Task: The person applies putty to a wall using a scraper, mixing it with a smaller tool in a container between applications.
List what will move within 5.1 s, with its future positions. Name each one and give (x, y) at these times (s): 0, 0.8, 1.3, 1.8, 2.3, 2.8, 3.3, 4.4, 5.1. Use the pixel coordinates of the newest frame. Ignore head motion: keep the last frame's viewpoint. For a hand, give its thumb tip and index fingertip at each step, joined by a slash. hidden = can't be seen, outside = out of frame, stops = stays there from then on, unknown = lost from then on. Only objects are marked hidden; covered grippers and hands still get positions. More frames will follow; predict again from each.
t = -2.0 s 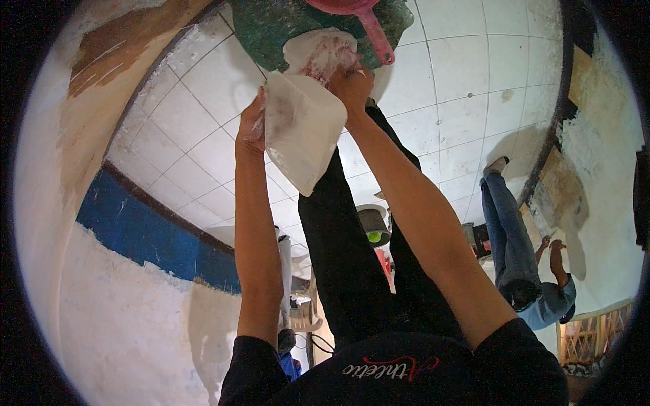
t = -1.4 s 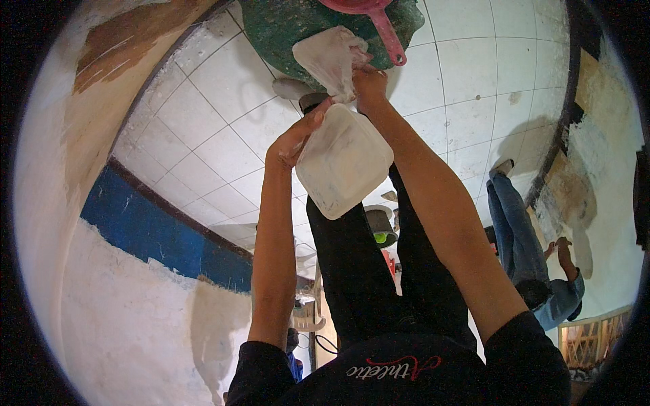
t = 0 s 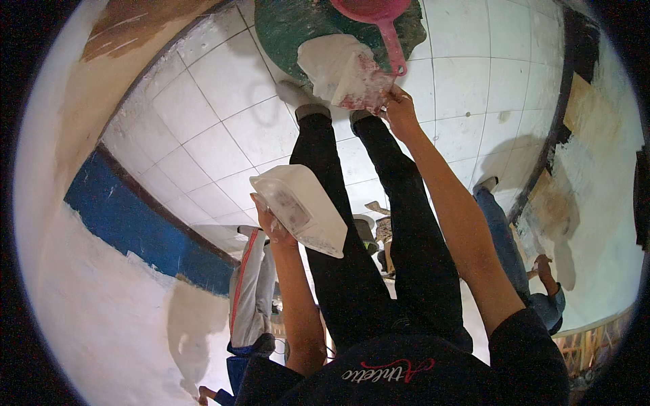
white plastic tub: (302, 208) (297, 153) (336, 157) (352, 147) (298, 149) (297, 185) (299, 185) (307, 183) (299, 136)
red putty scraper: (364, 86) (375, 137) (349, 182) (366, 175) (378, 120) (342, 74) (329, 70) (357, 81) (357, 148)
left hand: (249, 201)/(272, 178) (252, 160)/(275, 137) (287, 157)/(315, 132) (304, 146)/(332, 126) (257, 152)/(270, 135) (261, 184)/(276, 169) (263, 185)/(280, 171) (268, 187)/(284, 167) (260, 144)/(277, 122)
right hand: (380, 93)/(375, 83) (395, 152)/(393, 134) (363, 202)/(364, 193) (374, 197)/(377, 188) (401, 135)/(399, 124) (346, 82)/(353, 78) (337, 74)/(343, 70) (366, 104)/(370, 89) (380, 159)/(382, 140)

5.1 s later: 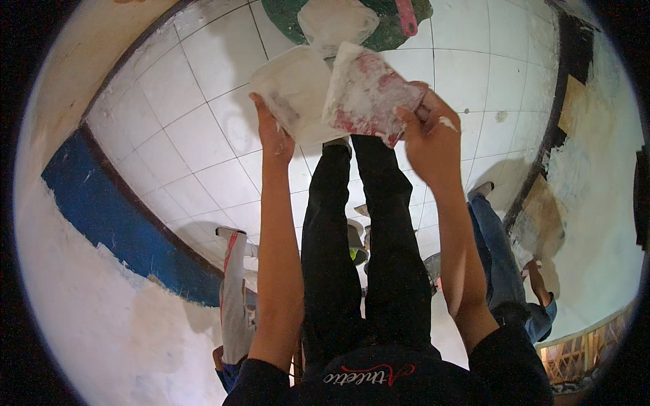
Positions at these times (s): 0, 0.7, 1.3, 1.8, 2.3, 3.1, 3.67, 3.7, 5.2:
white plastic tub: (297, 95) (322, 91) (294, 139) (302, 154) (289, 159) (295, 105) (338, 94) (339, 96) (342, 89)
red putty scraper: (371, 94) (348, 107) (371, 52) (347, 29) (338, 41) (369, 82) (356, 98) (357, 99) (359, 81)
pink water dipper: (405, 10) (405, 10) (405, 10) (405, 10) (405, 10) (405, 10) (405, 10) (405, 10) (451, 85)
left hand: (250, 97)/(272, 82) (273, 86)/(304, 77) (248, 137)/(268, 124) (259, 149)/(280, 136) (247, 159)/(266, 144) (246, 105)/(267, 93) (290, 81)/(315, 74) (290, 84)/(316, 76) (286, 95)/(314, 75)
right hand: (399, 108)/(400, 88) (367, 122)/(370, 113) (381, 67)/(382, 56) (351, 31)/(358, 27) (351, 51)/(353, 40) (397, 98)/(396, 83) (379, 114)/(381, 97) (385, 111)/(387, 95) (436, 150)/(435, 160)

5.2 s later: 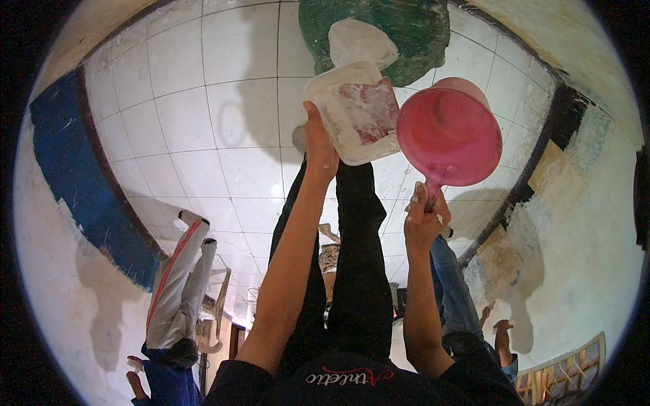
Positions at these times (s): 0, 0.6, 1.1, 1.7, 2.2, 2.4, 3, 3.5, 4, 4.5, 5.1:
white plastic tub: (352, 113) (354, 114) (351, 113) (351, 111) (354, 118) (349, 114) (352, 110) (337, 166) (330, 202) (322, 320) outside
red putty scraper: (370, 110) (371, 112) (369, 110) (368, 109) (368, 117) (365, 111) (368, 108) (349, 167) (348, 204) (359, 325) hidden
pink water dipper: (449, 134) (440, 137) (434, 133) (428, 125) (428, 118) (431, 129) (462, 112) (439, 8) outside stops
left hand: (305, 103)/(330, 92) (308, 103)/(332, 93) (303, 100)/(331, 92) (300, 98)/(333, 88) (305, 105)/(336, 99) (301, 102)/(332, 93) (297, 100)/(325, 89) (291, 152)/(315, 145) (279, 180)/(315, 171) (184, 316)/(273, 244) unknown
right hand: (420, 184)/(417, 193) (415, 186)/(413, 191) (416, 184)/(414, 192) (414, 181)/(413, 185) (410, 177)/(412, 179) (411, 183)/(413, 181) (435, 176)/(430, 182) (415, 47)/(421, 59) (438, 61)/(438, 55) (445, 378)/(456, 366) unknown

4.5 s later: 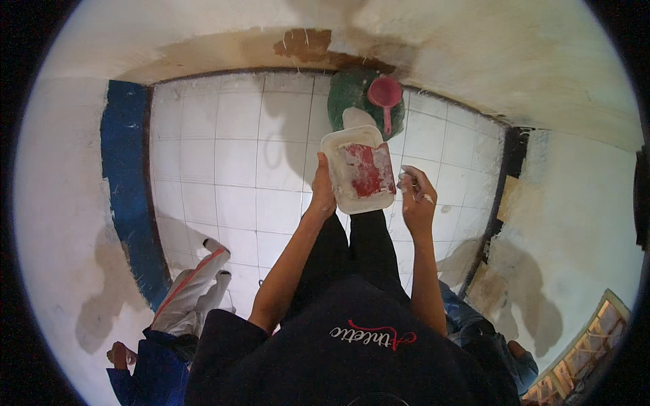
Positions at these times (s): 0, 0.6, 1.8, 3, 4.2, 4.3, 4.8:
white plastic tub: (357, 170) (370, 169) (464, 129) (460, 130) (457, 138) (459, 137) (463, 141)
red putty scraper: (370, 170) (380, 189) (496, 151) (491, 156) (500, 147) (505, 148) (495, 152)
left hand: (317, 154)/(343, 148) (328, 147)/(367, 137) (434, 116)/(455, 111) (432, 128)/(452, 117) (432, 128)/(449, 115) (434, 126)/(450, 114) (436, 125)/(456, 117)
right hand: (405, 177)/(404, 168) (399, 185)/(403, 180) (505, 149)/(503, 148) (501, 154)/(501, 154) (508, 147)/(507, 146) (511, 147)/(510, 147) (506, 145)/(505, 145)

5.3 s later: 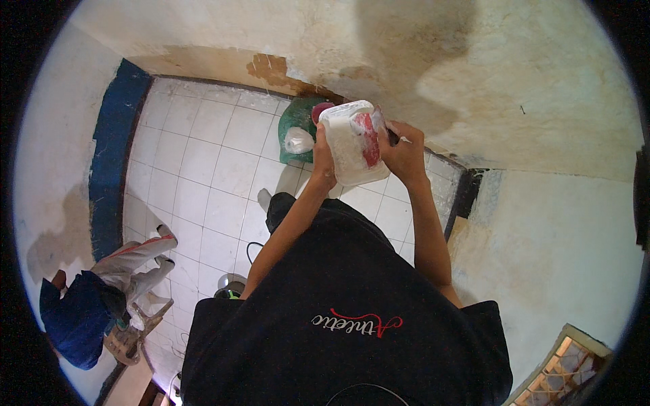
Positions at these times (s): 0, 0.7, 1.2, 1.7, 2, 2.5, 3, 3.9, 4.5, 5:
red putty scraper: (369, 138) (361, 141) (360, 136) (349, 135) (352, 135) (350, 143) stops
right hand: (381, 129)/(383, 129) (373, 134)/(374, 135) (367, 132)/(369, 130) (357, 138)/(355, 130) (359, 137)/(358, 132) (363, 138)/(363, 135) (364, 141)/(365, 137) (365, 137)/(367, 137) (367, 139)/(369, 137) (361, 144)/(361, 138)

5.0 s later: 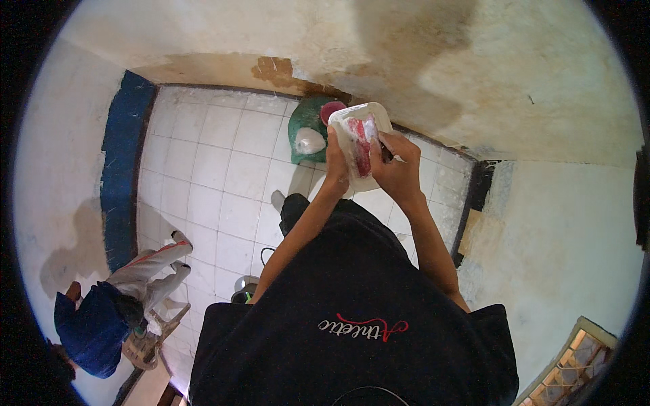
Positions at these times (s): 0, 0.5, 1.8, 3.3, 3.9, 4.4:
red putty scraper: (363, 144) (368, 139) (369, 146) (382, 138) (357, 151) (357, 150)
right hand: (371, 144)/(371, 138) (375, 141)/(375, 135) (380, 141)/(379, 136) (384, 144)/(381, 132) (365, 147)/(365, 138) (367, 148)/(369, 140)

